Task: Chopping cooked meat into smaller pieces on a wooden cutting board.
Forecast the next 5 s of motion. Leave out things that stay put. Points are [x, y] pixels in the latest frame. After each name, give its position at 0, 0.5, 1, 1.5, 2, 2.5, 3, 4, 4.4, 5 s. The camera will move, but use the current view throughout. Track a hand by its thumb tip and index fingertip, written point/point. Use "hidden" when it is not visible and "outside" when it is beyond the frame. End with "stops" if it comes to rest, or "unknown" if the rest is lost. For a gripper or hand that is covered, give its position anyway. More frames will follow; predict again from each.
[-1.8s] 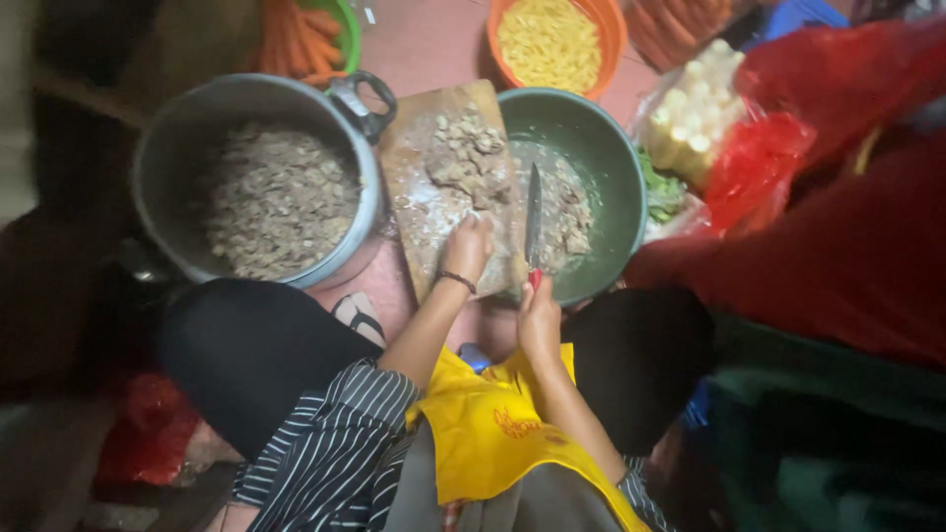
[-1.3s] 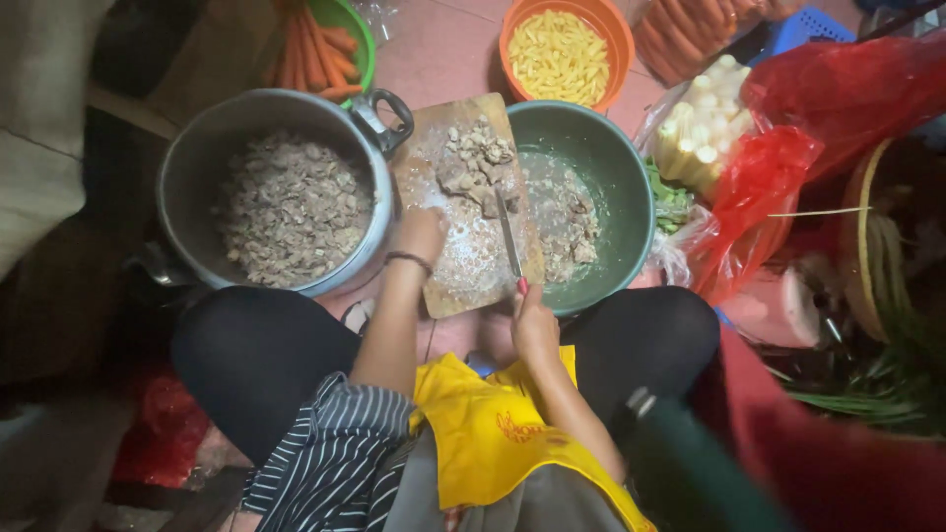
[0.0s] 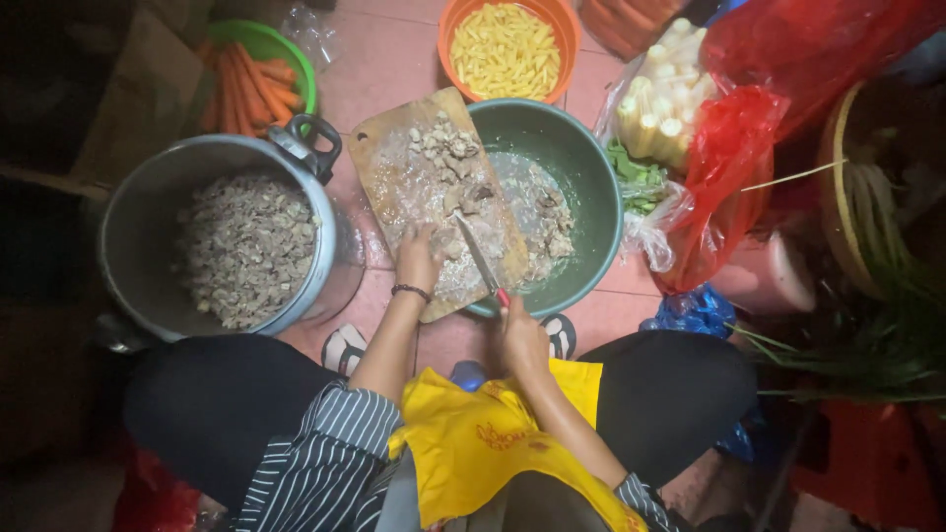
red-handled kitchen knife: [482, 266] [471, 269] [449, 240] [458, 250] [480, 266] [474, 271] [449, 239] [451, 236] [461, 253] [473, 274]
left hand: [439, 251]/[436, 224] [443, 247]/[436, 231] [441, 247]/[439, 233] [448, 246]/[444, 233] [441, 243]/[438, 233] [443, 247]/[440, 237] [447, 248]/[440, 237] [446, 247]/[442, 235] [452, 250]/[448, 239] [437, 255]/[436, 243]
right hand: [505, 308]/[512, 305] [496, 318]/[506, 316] [472, 277]/[477, 273] [476, 289]/[485, 285] [496, 306]/[507, 305] [498, 311]/[510, 309] [472, 281]/[481, 273] [467, 283]/[481, 278] [476, 294]/[490, 293] [493, 319]/[509, 316]

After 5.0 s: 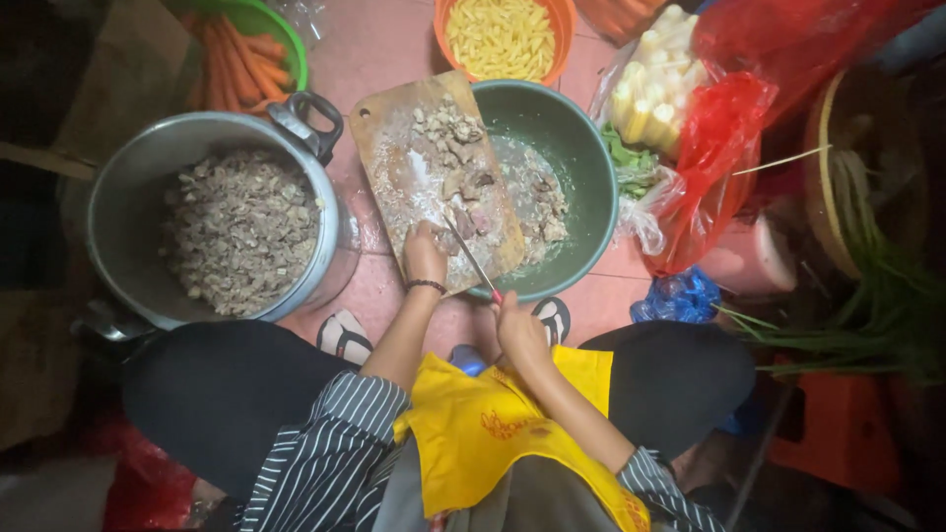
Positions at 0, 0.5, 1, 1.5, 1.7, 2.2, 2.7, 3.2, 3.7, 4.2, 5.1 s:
red-handled kitchen knife: [475, 263] [473, 266] [450, 237] [496, 266] [487, 259] [456, 242] [466, 267] [468, 262] [472, 279] [463, 260] [468, 286]
chunk of cooked meat: [445, 239] [444, 235] [443, 235] [447, 232] [441, 230] [440, 232] [438, 236] [433, 227] [457, 206] [429, 236] [440, 235]
left hand: [438, 244]/[437, 231] [451, 247]/[442, 228] [443, 238]/[439, 230] [463, 246]/[442, 229] [434, 241]/[441, 219] [443, 238]/[442, 226] [439, 243]/[436, 231] [431, 235]/[433, 219] [460, 204]/[458, 202] [430, 238]/[429, 227] [436, 231]/[427, 222]
right hand: [495, 308]/[510, 305] [497, 312]/[511, 311] [468, 280]/[481, 278] [514, 314]/[526, 316] [513, 305]/[524, 307] [478, 282]/[488, 283] [486, 307]/[499, 305] [488, 303]/[499, 302] [489, 313]/[497, 312] [492, 313]/[497, 310] [488, 329]/[492, 313]

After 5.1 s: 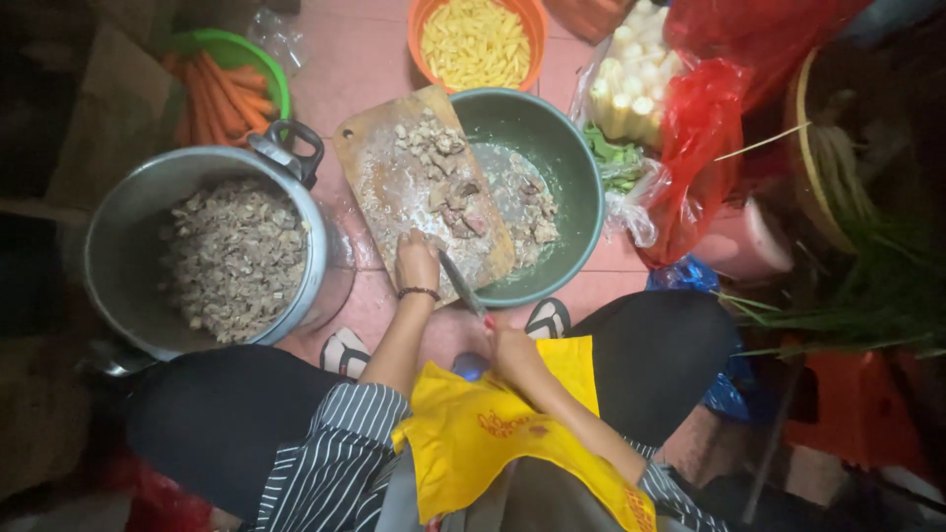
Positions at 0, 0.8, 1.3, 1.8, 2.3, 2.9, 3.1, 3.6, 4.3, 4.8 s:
red-handled kitchen knife: [464, 291] [444, 236] [461, 276] [463, 262] [460, 272] [599, 194] [580, 194] [581, 200] [539, 204] [507, 216]
chunk of cooked meat: [432, 242] [429, 225] [431, 236] [423, 234] [424, 230] [429, 209] [429, 206] hidden hidden hidden
left hand: [428, 239]/[419, 231] [429, 234]/[429, 226] [428, 238]/[423, 228] [425, 239]/[419, 234] [424, 234]/[422, 225] [450, 222]/[442, 195] [444, 218]/[444, 199] [334, 190]/[334, 187] [393, 188]/[405, 181] [400, 213]/[394, 205]
right hand: [487, 332]/[490, 316] [472, 280]/[481, 280] [487, 312]/[495, 308] [491, 303]/[503, 300] [487, 300]/[498, 300] [604, 240]/[611, 236] [592, 238]/[602, 239] [592, 245]/[603, 246] [563, 243]/[578, 241] [539, 252]/[548, 253]

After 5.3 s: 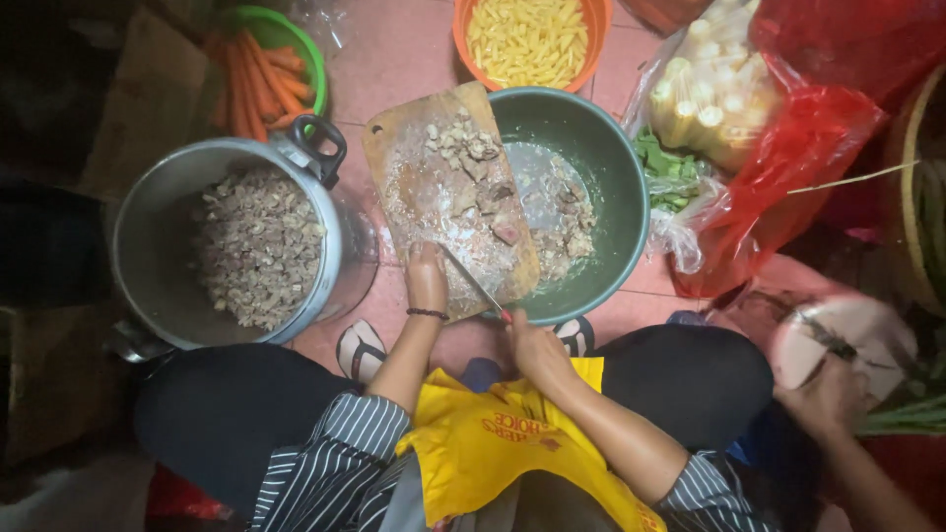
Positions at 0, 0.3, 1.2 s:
red-handled kitchen knife: [476, 285] [474, 283] [532, 231]
left hand: [438, 255]/[436, 250] [439, 254]/[439, 249] [465, 173]/[470, 169]
right hand: [510, 330]/[520, 325] [502, 323]/[508, 318] [550, 278]/[559, 277]

